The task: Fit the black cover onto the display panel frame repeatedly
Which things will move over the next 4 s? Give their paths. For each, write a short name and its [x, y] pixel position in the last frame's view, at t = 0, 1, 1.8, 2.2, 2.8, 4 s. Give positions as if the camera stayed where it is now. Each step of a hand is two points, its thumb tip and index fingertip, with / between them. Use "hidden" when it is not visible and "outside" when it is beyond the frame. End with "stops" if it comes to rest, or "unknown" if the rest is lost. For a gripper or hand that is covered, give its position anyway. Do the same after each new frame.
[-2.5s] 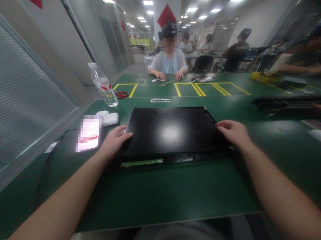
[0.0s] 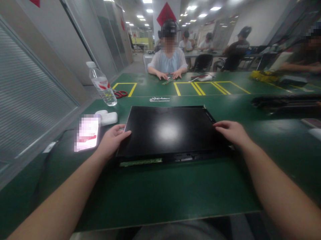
left hand: [133, 133]/[129, 127] [131, 134]/[126, 127] [133, 136]/[131, 133] stops

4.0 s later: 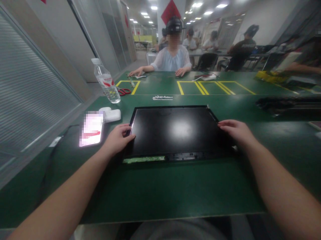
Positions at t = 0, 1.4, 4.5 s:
black flat cover sheet: [175, 131] [175, 131] [185, 121]
right hand: [219, 128]/[219, 125] [226, 125]/[224, 124] [239, 119]/[240, 121]

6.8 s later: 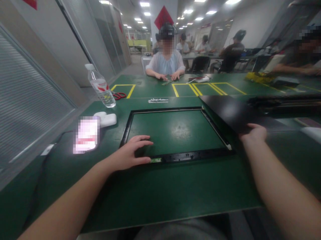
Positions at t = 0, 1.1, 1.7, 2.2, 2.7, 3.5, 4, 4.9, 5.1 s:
black flat cover sheet: [240, 114] hidden [214, 107] [182, 121] [174, 126] [163, 125] [164, 126] [166, 127] [167, 128]
left hand: [149, 159]/[153, 145] [150, 160]/[154, 148] [137, 132]/[143, 130] [115, 120]/[127, 123] [115, 122]/[124, 123] [119, 122]/[120, 121] [124, 127]/[127, 123] [129, 130]/[130, 126] [130, 131]/[131, 126]

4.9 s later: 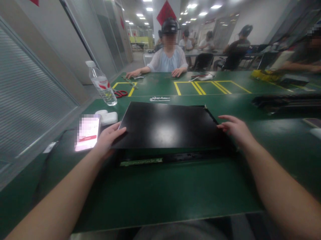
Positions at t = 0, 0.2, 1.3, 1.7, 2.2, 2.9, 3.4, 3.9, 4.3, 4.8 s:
left hand: [130, 129]/[131, 124] [131, 129]/[132, 125] [132, 132]/[133, 126] [129, 131]/[130, 125] [131, 132]/[133, 125] [133, 133]/[134, 124] [133, 134]/[132, 123] stops
right hand: [221, 124]/[217, 118] [222, 123]/[218, 119] [220, 126]/[217, 122] [220, 125]/[218, 122] [221, 125]/[219, 122] [219, 126]/[217, 124] [220, 126]/[217, 125] stops

